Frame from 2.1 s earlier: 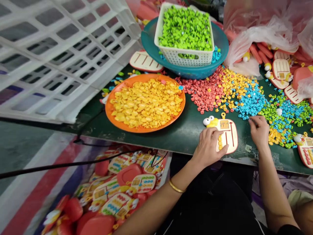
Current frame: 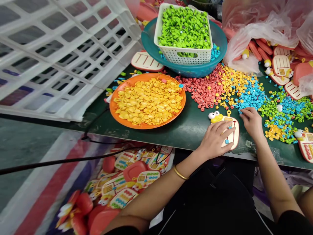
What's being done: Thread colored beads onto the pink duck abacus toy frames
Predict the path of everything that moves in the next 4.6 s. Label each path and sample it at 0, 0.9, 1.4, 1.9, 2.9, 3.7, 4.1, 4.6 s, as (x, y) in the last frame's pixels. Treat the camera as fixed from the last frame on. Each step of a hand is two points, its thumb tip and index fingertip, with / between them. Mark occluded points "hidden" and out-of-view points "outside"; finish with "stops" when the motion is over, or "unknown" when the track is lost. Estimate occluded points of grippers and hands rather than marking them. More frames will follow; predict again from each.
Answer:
right hand: (241, 116)/(237, 114) (234, 125)/(228, 125) (239, 109)/(239, 110) (236, 120)/(232, 119) (237, 125)/(231, 123) (253, 115)/(252, 115) (238, 124)/(233, 122) (240, 124)/(236, 123)

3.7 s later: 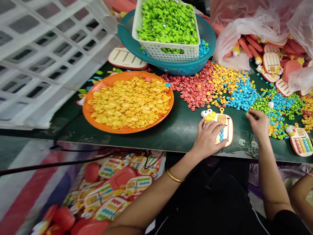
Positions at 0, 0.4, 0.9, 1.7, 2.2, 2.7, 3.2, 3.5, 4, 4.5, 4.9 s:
left hand: (226, 139)/(226, 126) (226, 141)/(226, 128) (228, 141)/(226, 131) (229, 138)/(227, 124) (231, 141)/(230, 121) (231, 146)/(232, 127) (231, 146)/(232, 128) (231, 146)/(231, 125) stops
right hand: (245, 114)/(244, 113) (230, 123)/(225, 121) (232, 123)/(229, 122) (250, 110)/(247, 110) (235, 122)/(229, 122) (250, 114)/(248, 113) (238, 117)/(237, 118) (230, 121)/(229, 122) (240, 115)/(239, 115) (250, 121)/(245, 120) (256, 118)/(254, 117)

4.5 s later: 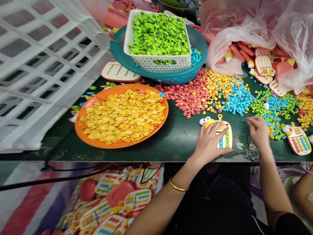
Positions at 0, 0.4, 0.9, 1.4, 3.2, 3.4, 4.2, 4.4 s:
pink duck abacus toy: (219, 136) (219, 136) (218, 136) (218, 136) (221, 141) (219, 150) hidden hidden
pink duck abacus toy: (264, 66) (264, 66) (264, 66) (264, 66) (264, 66) (264, 66) (259, 64) (259, 57)
blue bead: (221, 147) (221, 147) (221, 147) (221, 147) (221, 154) hidden hidden hidden
green bead: (227, 146) (227, 146) (227, 146) (227, 146) (228, 152) hidden hidden hidden
left hand: (231, 151)/(229, 129) (231, 151)/(229, 129) (230, 151)/(229, 130) (231, 152)/(229, 129) (214, 139)/(207, 127) (214, 149)/(197, 137) unknown
right hand: (247, 124)/(243, 124) (254, 121)/(251, 120) (263, 128)/(260, 128) (257, 124)/(253, 124) (229, 130)/(227, 126) (229, 135)/(225, 133) (249, 64)/(259, 64) (260, 59)/(263, 64)

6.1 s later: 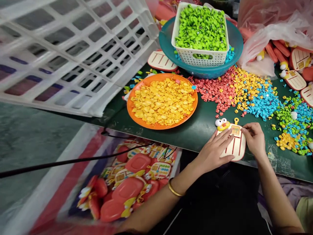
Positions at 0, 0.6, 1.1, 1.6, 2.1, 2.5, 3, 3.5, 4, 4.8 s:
red bead: hidden hidden hidden (230, 137) (230, 137) hidden hidden hidden (220, 148) hidden
left hand: (235, 159)/(235, 136) (235, 155)/(234, 135) (235, 151)/(228, 137) (233, 152)/(229, 137) (228, 150)/(229, 140) (227, 147)/(229, 135) (228, 146)/(228, 145) (232, 151)/(234, 139) (229, 146)/(227, 134) (229, 146)/(231, 136)
right hand: (244, 130)/(242, 131) (245, 121)/(240, 118) (238, 141)/(229, 136) (245, 124)/(243, 125) (242, 133)/(235, 127) (242, 131)/(236, 127) (241, 133)/(237, 130) (218, 116)/(216, 117) (243, 130)/(239, 129) (241, 121)/(239, 122)

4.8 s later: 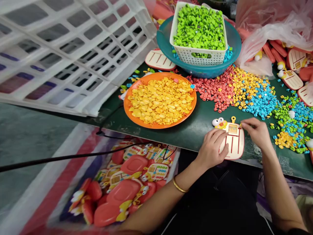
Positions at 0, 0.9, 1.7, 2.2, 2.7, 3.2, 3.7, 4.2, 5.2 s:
pink duck abacus toy: (230, 140) (231, 138) (232, 139) (232, 139) (232, 138) (233, 138) (231, 136) (233, 137) (237, 137)
yellow bead: (240, 126) hidden (227, 145) stops
left hand: (227, 144)/(229, 134) (229, 143)/(233, 131) (235, 149)/(227, 143) (235, 148)/(235, 135) (236, 147)/(228, 141) (237, 145)/(242, 135) (235, 143)/(236, 132) (234, 143)/(228, 139) (235, 143)/(238, 132)
right hand: (239, 119)/(237, 120) (242, 113)/(238, 114) (240, 137)/(231, 135) (241, 116)/(239, 116) (238, 123)/(235, 118) (242, 122)/(239, 121) (242, 134)/(236, 130) (231, 135)/(222, 135) (246, 115)/(245, 114)

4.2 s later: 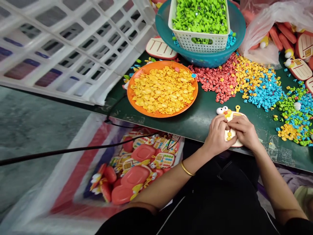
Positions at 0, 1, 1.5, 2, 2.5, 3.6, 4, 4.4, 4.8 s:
pink duck abacus toy: (234, 129) (238, 128) (235, 126) (233, 122) (234, 129) (236, 128) stops
blue bead: hidden hidden hidden hidden (240, 122) (240, 133) stops
left hand: (235, 135)/(229, 130) (236, 135)/(240, 123) (234, 135)/(237, 127) (234, 127)/(235, 116) (234, 134)/(233, 125) (240, 138)/(242, 128) (241, 139)/(237, 129) (243, 137)/(254, 132) (243, 136)/(244, 131)
right hand: (232, 127)/(223, 126) (248, 106)/(247, 106) (243, 119)/(241, 115) (243, 114)/(238, 114) (240, 118)/(235, 115) (252, 119)/(248, 118) (250, 122)/(245, 119) (254, 114)/(252, 113) (251, 123)/(245, 119)

